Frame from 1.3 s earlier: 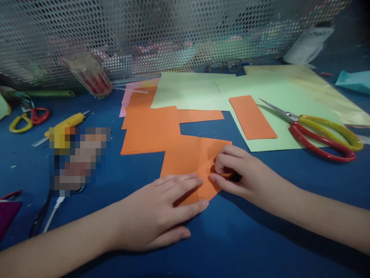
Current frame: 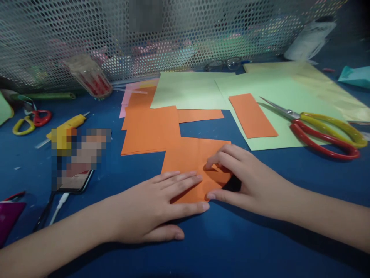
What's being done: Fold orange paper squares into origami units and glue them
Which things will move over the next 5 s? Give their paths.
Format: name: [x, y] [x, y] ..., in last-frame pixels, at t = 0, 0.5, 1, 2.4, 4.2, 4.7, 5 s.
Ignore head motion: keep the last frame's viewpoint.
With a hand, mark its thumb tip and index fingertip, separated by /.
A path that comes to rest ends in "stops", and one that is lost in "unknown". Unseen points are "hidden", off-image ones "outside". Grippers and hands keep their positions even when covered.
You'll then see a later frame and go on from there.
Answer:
creased orange paper square: [195, 168] [195, 168] [196, 169] [192, 182] [220, 209] [228, 210] [210, 199]
left hand: [185, 235]/[206, 207] [185, 235]/[206, 207] [191, 237]/[209, 206] [101, 138]/[69, 126] [103, 141]/[81, 141] [103, 140]/[83, 139] [127, 145]/[121, 129]
right hand: [205, 193]/[209, 173] [217, 176]/[207, 167] [229, 180]/[217, 167] [240, 176]/[222, 185] [255, 189]/[273, 215] [242, 154]/[252, 165] [239, 144]/[224, 140]

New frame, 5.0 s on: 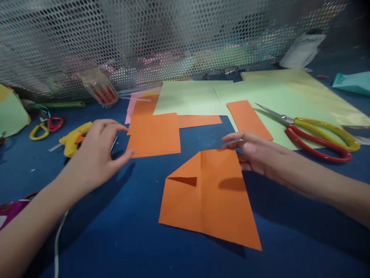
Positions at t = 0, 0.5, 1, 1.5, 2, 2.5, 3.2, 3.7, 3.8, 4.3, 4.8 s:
creased orange paper square: [207, 197] [217, 204] [216, 205] [213, 203] [213, 203] [212, 202] [215, 204] stops
left hand: [133, 148]/[128, 135] [191, 229]/[202, 201] [196, 187]/[198, 170] [192, 188]/[196, 172] [192, 187]/[194, 181] [196, 194]/[195, 179] [190, 179]/[200, 169] [191, 182]/[200, 171] [192, 181]/[199, 171] [198, 187]/[201, 176] [203, 185]/[201, 175]
right hand: [231, 147]/[220, 144] [223, 164]/[217, 145] [228, 164]/[213, 160] [224, 176]/[205, 177] [220, 179]/[201, 174] [218, 180]/[200, 173] [222, 175]/[198, 166] [221, 177]/[196, 168] [219, 178]/[196, 167] [215, 188]/[195, 163] [213, 188]/[195, 166]

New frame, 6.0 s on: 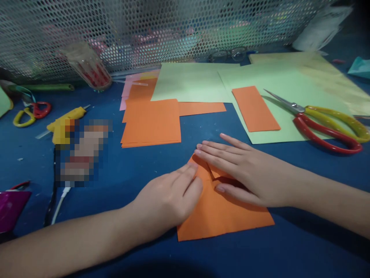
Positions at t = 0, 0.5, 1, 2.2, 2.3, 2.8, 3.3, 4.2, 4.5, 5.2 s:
left hand: [191, 181]/[197, 178] [195, 190]/[200, 182] [191, 180]/[196, 162] [201, 183]/[192, 160] [200, 182]/[190, 162] [186, 185]/[180, 181] [189, 186]/[176, 202] [205, 204]/[207, 170] [204, 203]/[207, 168] [203, 203]/[209, 174]
right hand: [215, 182]/[194, 155] [215, 182]/[193, 155] [214, 183]/[193, 155] [215, 183]/[193, 156] [216, 182]/[193, 156] [216, 181]/[194, 155] [216, 181]/[195, 155] [222, 172]/[205, 157] [220, 176]/[201, 156] [218, 199]/[202, 157]

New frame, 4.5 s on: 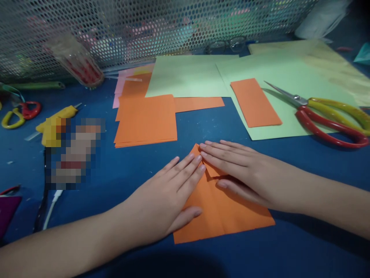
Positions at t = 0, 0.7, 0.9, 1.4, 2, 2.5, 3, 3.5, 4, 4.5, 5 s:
left hand: [201, 206]/[204, 168] [200, 206]/[206, 174] [201, 206]/[205, 174] [201, 206]/[204, 173] [201, 206]/[203, 171] [200, 206]/[205, 174] [201, 203]/[206, 181] stops
right hand: [218, 177]/[197, 156] [215, 201]/[198, 157] [216, 202]/[197, 158] [217, 203]/[198, 158] [221, 181]/[202, 166] [221, 181]/[202, 170] [223, 182]/[201, 171] [215, 186]/[207, 164] [210, 194]/[202, 159] [211, 219]/[200, 160] [208, 204]/[200, 164]

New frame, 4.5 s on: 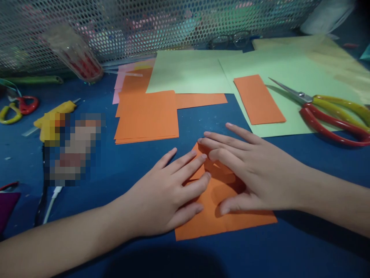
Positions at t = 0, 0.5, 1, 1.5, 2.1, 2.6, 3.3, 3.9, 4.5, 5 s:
left hand: [202, 202]/[208, 180] [203, 201]/[206, 180] [201, 200]/[205, 179] [190, 204]/[201, 182] [170, 193]/[187, 174] [202, 190]/[209, 167] [202, 195]/[207, 169] [201, 193]/[211, 171] [202, 194]/[212, 171] [200, 195]/[209, 168]
right hand: [214, 216]/[203, 156] [210, 201]/[203, 161] [213, 212]/[199, 149] [212, 210]/[197, 150] [212, 200]/[196, 150] [211, 198]/[196, 150] [214, 199]/[196, 148] [216, 196]/[200, 146] [243, 199]/[218, 154] [243, 189]/[219, 171]

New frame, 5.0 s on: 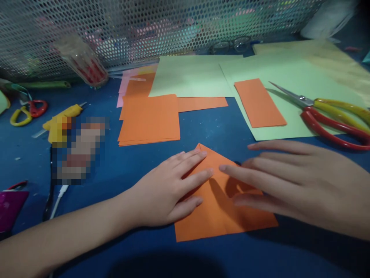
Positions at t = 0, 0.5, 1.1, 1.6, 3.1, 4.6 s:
creased orange paper square: [215, 198] [201, 208] [199, 206] stops
left hand: [200, 196]/[209, 170] [198, 187]/[194, 170] [193, 181]/[194, 167] [194, 181]/[194, 169] [193, 184]/[203, 157] [193, 183]/[203, 158]
right hand: [242, 190]/[219, 172] [236, 171]/[216, 157] [233, 160]/[217, 159] [238, 176]/[209, 169] [232, 174]/[207, 170] [234, 173]/[225, 182]

